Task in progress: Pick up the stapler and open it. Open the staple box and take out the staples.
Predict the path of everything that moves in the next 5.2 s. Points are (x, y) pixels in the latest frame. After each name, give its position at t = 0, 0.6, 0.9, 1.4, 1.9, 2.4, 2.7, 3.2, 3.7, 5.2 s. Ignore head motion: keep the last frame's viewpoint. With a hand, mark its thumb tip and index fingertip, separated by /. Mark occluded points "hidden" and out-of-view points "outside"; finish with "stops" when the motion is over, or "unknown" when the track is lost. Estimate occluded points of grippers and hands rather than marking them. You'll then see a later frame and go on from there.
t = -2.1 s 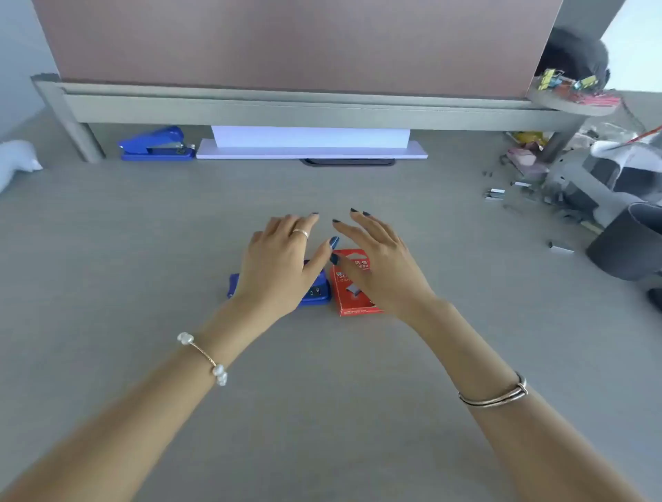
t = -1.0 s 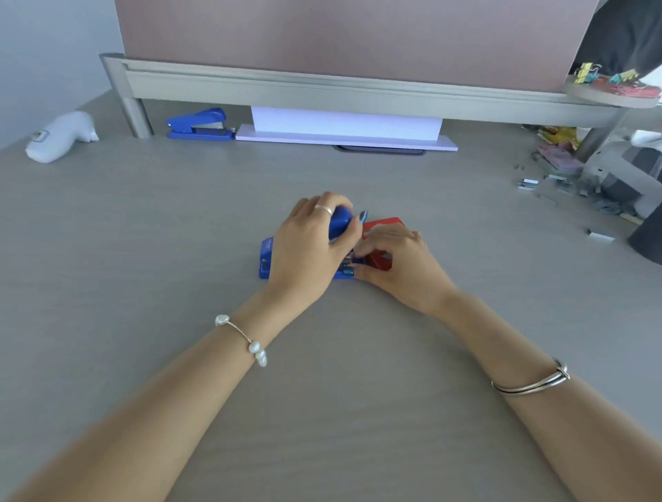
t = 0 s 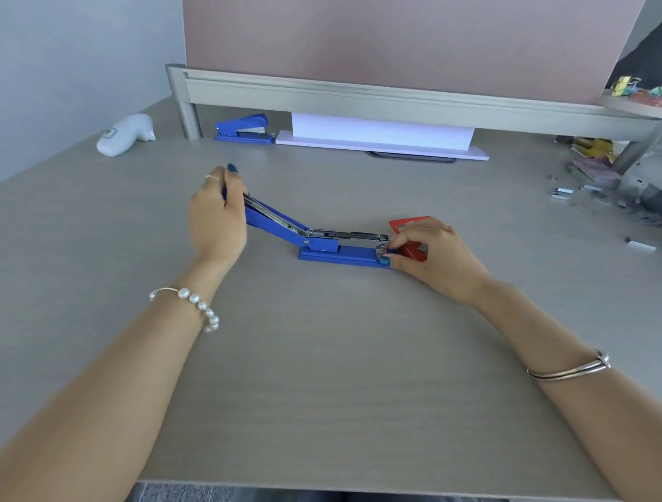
blue stapler: (323, 245) (326, 244) (326, 243) (309, 241) stops
red staple box: (413, 238) (413, 238) (420, 242) (437, 235) (435, 249) (442, 244) (437, 243) (436, 241) (434, 241) (434, 249)
left hand: (229, 167)/(240, 191) (260, 205)/(243, 225) (280, 205)/(275, 214) (428, 229)/(434, 213) (421, 222)/(417, 230) (430, 231)/(437, 216) (428, 237)/(436, 219) (406, 233)/(409, 241) (424, 252)/(411, 253) (429, 244)/(432, 232)
right hand: (385, 256)/(387, 251) (396, 271)/(400, 235) (418, 262)/(403, 234) (436, 231)/(421, 213) (421, 266)/(414, 240) (421, 262)/(413, 237) (424, 262)/(417, 237) (423, 259)/(416, 234) (423, 259)/(416, 233) (427, 262)/(416, 238)

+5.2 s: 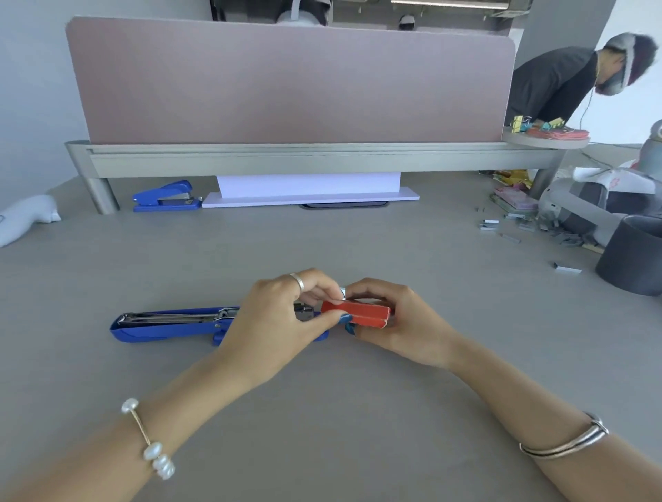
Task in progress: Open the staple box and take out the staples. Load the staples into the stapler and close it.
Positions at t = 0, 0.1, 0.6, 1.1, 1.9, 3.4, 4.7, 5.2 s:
blue stapler: (219, 324) (219, 324) (219, 324) (219, 324) (219, 324) (243, 325) (271, 317) (272, 320)
red staple box: (358, 314) (358, 313) (357, 313) (357, 314) (370, 297) (377, 296) stops
strip of metal staples: hidden hidden hidden (331, 300) (314, 282) (283, 308) hidden hidden
left hand: (346, 313)/(345, 301) (344, 313)/(345, 300) (344, 315)/(341, 301) (347, 313)/(339, 299) (325, 282)/(319, 283) (215, 336)/(197, 309) (286, 315)/(295, 284) (283, 313)/(295, 286)
right hand: (355, 328)/(337, 304) (354, 328)/(337, 302) (353, 329)/(335, 303) (348, 329)/(334, 303) (344, 300)/(344, 263) (315, 310)/(305, 312) (326, 311)/(292, 280) (331, 307)/(305, 280)

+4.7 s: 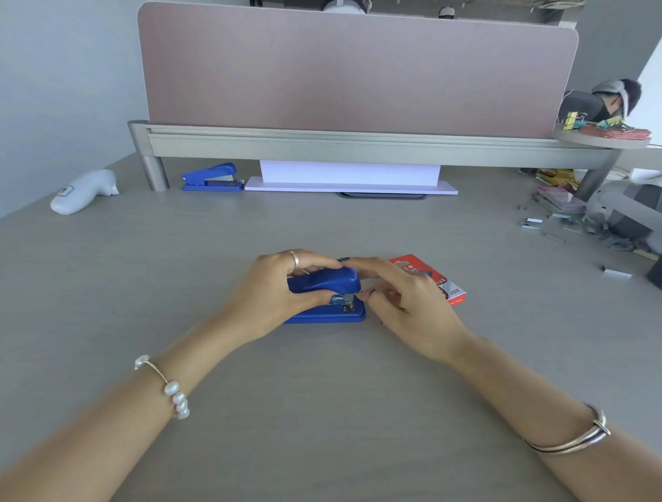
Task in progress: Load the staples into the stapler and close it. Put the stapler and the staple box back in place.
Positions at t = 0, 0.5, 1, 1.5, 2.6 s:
blue stapler: (321, 293) (320, 297) (312, 297) (316, 284) (325, 193)
red staple box: (426, 282) (426, 282) (390, 299) (389, 288) (373, 200)
left hand: (335, 292)/(345, 264) (331, 290)/(344, 266) (309, 295)/(328, 266) (313, 289)/(329, 260) (321, 201)/(327, 184)
right hand: (373, 292)/(342, 259) (377, 289)/(353, 261) (376, 304)/(378, 282) (379, 326)/(371, 273) (362, 219)/(366, 196)

